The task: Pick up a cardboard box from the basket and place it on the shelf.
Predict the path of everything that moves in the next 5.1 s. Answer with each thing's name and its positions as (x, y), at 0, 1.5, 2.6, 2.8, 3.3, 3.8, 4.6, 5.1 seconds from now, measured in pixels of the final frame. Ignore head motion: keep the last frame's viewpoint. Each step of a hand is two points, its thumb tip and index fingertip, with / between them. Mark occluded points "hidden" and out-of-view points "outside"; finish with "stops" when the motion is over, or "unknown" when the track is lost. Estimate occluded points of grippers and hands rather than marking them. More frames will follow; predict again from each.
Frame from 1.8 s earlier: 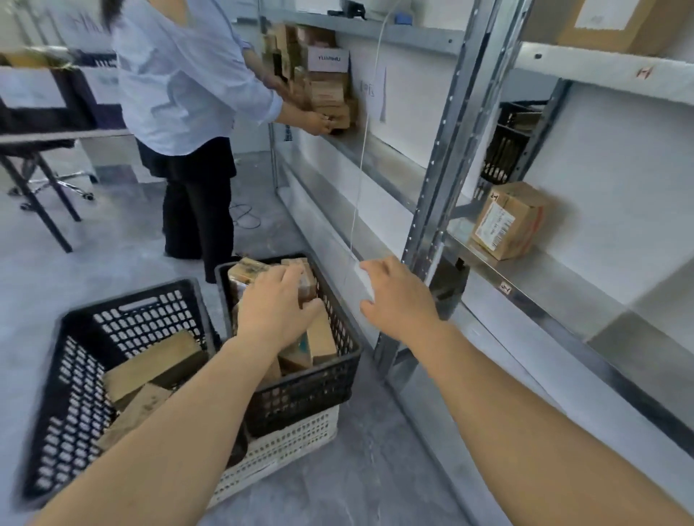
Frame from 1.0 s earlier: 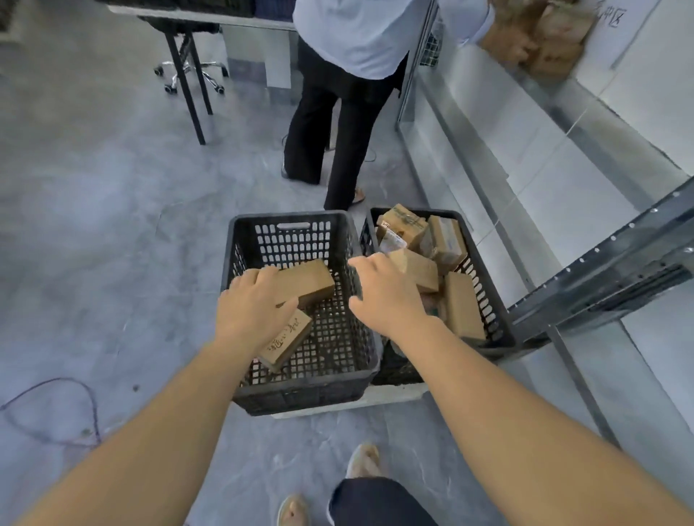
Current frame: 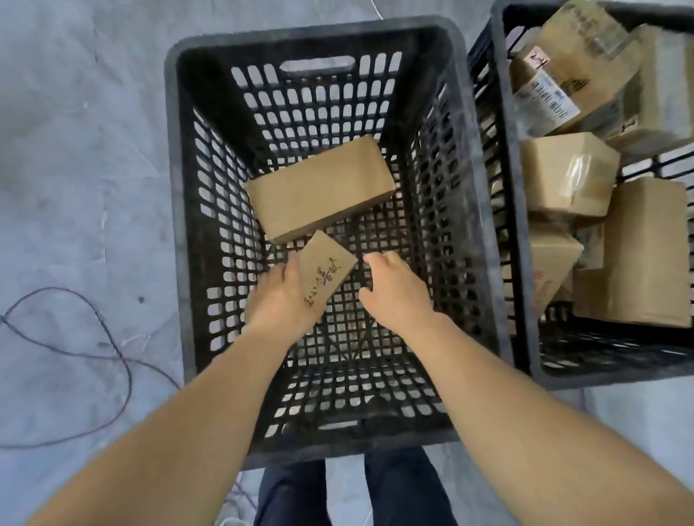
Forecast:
small cardboard box labeled 2-2: (320, 273) (317, 72) hidden hidden hidden hidden hidden hidden
left hand: (323, 297)/(289, 247) outside unknown
right hand: (366, 283)/(367, 256) (364, 108)/outside unknown

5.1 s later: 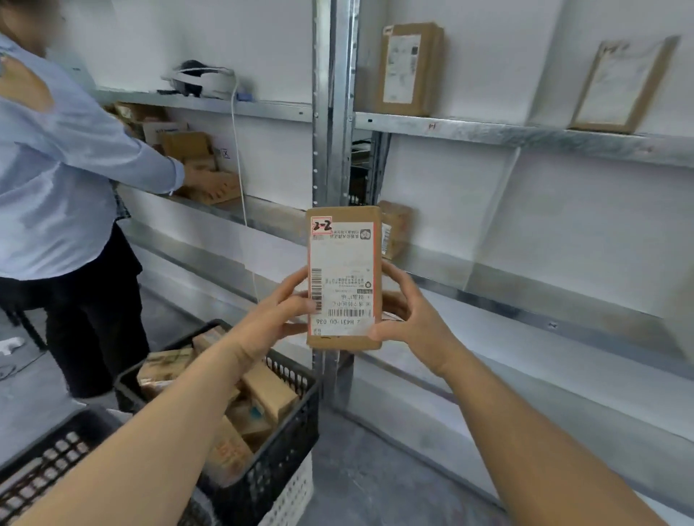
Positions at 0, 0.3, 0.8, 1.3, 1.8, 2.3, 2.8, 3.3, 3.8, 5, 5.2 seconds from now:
small cardboard box labeled 2-2: (344, 278) (486, 282) (581, 292) (570, 269) (547, 256) (533, 266) (537, 266) (537, 266) (537, 266) hidden hidden
left hand: (320, 307)/(321, 271) (433, 306)/(414, 279) (528, 314)/(504, 284) (534, 289)/(517, 270) (528, 275)/(525, 261) (515, 283)/(513, 268) (514, 313)/(502, 297) (444, 363)/(425, 341) (287, 396)/(269, 377) outside outside
right hand: (368, 336)/(373, 265) (503, 339)/(512, 271) (592, 346)/(611, 288) (567, 309)/(598, 271) (543, 289)/(567, 261) (531, 299)/(553, 273) (546, 330)/(555, 307) (478, 372)/(473, 345) (318, 386)/(314, 356) (93, 509)/(89, 492) (95, 516)/(96, 499)

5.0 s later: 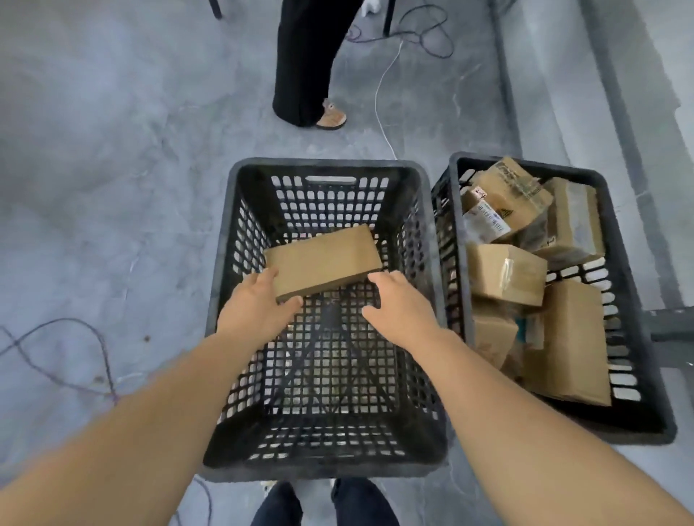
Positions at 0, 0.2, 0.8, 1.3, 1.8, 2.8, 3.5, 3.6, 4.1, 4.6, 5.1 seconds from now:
long cardboard box marked 7022: (323, 261) (323, 261) (323, 269) (315, 240) (311, 174) (378, 50) (404, 147) (421, 208) outside hidden hidden
left hand: (299, 294)/(272, 265) (300, 284)/(275, 259) (293, 277)/(269, 272) (252, 225)/(231, 238) (161, 179)/(130, 123) (185, 23)/(183, 41) (222, 87)/outside (260, 127)/outside unknown
right hand: (365, 301)/(369, 272) (356, 286)/(362, 266) (358, 274)/(382, 244) (370, 214)/(422, 196) (444, 130)/(439, 156) outside/(510, 9) (635, 196)/outside (629, 261)/outside outside unknown

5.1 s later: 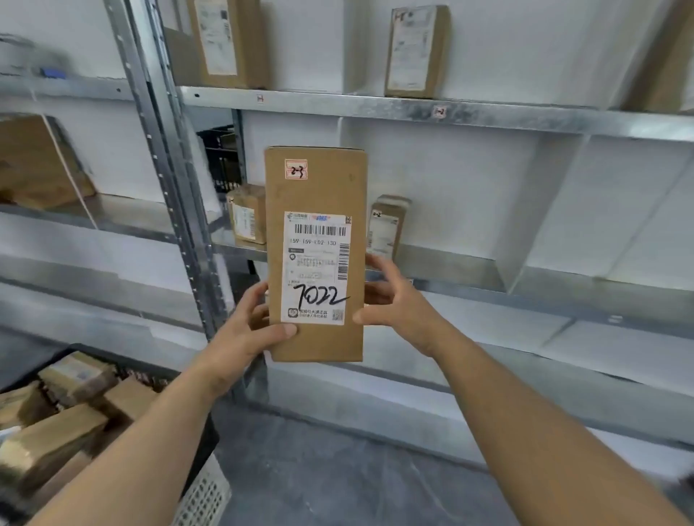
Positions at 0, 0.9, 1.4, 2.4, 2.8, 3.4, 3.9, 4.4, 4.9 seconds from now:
long cardboard box marked 7022: (316, 255) (619, 263) (651, 255) (575, 236) (572, 239) (577, 252) (577, 252) hidden hidden
left hand: (301, 334)/(284, 281) (559, 293)/(541, 273) (575, 291)/(561, 271) (558, 280)/(542, 265) (553, 283)/(536, 269) (550, 320)/(524, 301) (440, 355)/(407, 342) (268, 428)/(219, 429) (122, 486)/(59, 502)
right hand: (352, 322)/(356, 257) (622, 346)/(658, 292) (653, 327)/(680, 282) (588, 290)/(592, 254) (585, 292)/(588, 258) (580, 316)/(571, 303) (460, 338)/(446, 323) (298, 389)/(278, 371) (168, 417)/(152, 401)

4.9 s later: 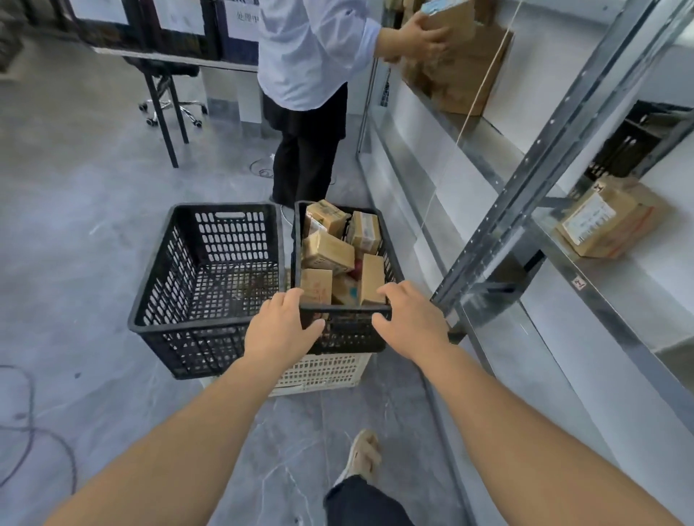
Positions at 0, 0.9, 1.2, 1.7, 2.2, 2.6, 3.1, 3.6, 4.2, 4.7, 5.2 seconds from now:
taped cardboard box labeled 1-1: (372, 279) (372, 279) (371, 277) (354, 258) (329, 201) (313, 173) (297, 155) (303, 144) (306, 132) (383, 130) (567, 83)
left hand: (323, 313)/(301, 285) (367, 263)/(353, 254) (367, 274)/(356, 270) (360, 258)/(338, 264) (319, 201)/(318, 207) (304, 176)/(286, 174) (300, 155)/(300, 165) (278, 155)/(278, 148) (292, 152)/(289, 136) (353, 138)/(360, 126) (506, 119)/(502, 95)
right hand: (375, 306)/(377, 286) (382, 273)/(382, 265) (376, 287)/(384, 281) (358, 276)/(358, 261) (345, 207)/(358, 198) (323, 185)/(328, 175) (329, 165)/(323, 160) (323, 166)/(321, 151) (328, 168)/(331, 132) (395, 175)/(412, 135) (561, 143)/(614, 86)

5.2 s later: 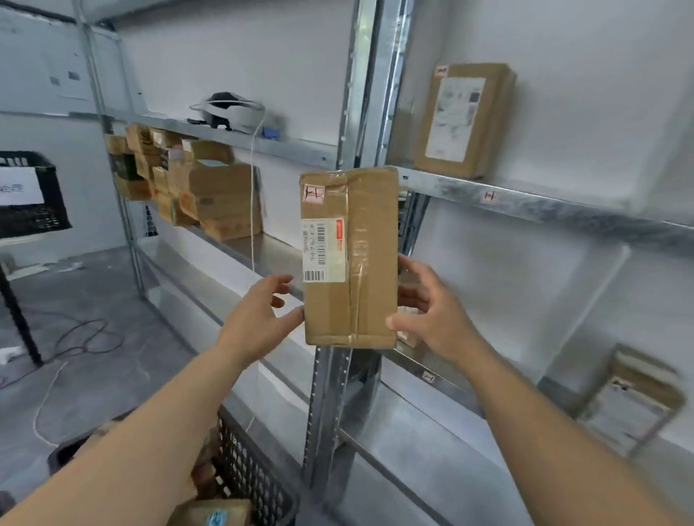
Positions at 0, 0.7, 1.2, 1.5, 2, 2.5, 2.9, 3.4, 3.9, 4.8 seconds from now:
taped cardboard box labeled 1-1: (350, 258) (579, 111) (581, 92) (584, 121) (589, 120) (585, 122) (585, 122) hidden hidden hidden
left hand: (310, 301)/(291, 271) (489, 197)/(479, 153) (542, 155)/(529, 129) (543, 171)/(536, 143) (546, 172)/(534, 141) (510, 167)/(500, 130) (360, 278)/(339, 251) (227, 405)/(198, 382) (123, 470)/(97, 457) (134, 491)/(89, 497)
right hand: (380, 323)/(392, 255) (605, 189)/(642, 116) (591, 155)/(637, 92) (593, 170)/(616, 133) (594, 182)/(626, 147) (542, 179)/(558, 145) (387, 279)/(387, 248) (261, 384)/(255, 351) (172, 429)/(167, 399) (187, 473)/(188, 461)

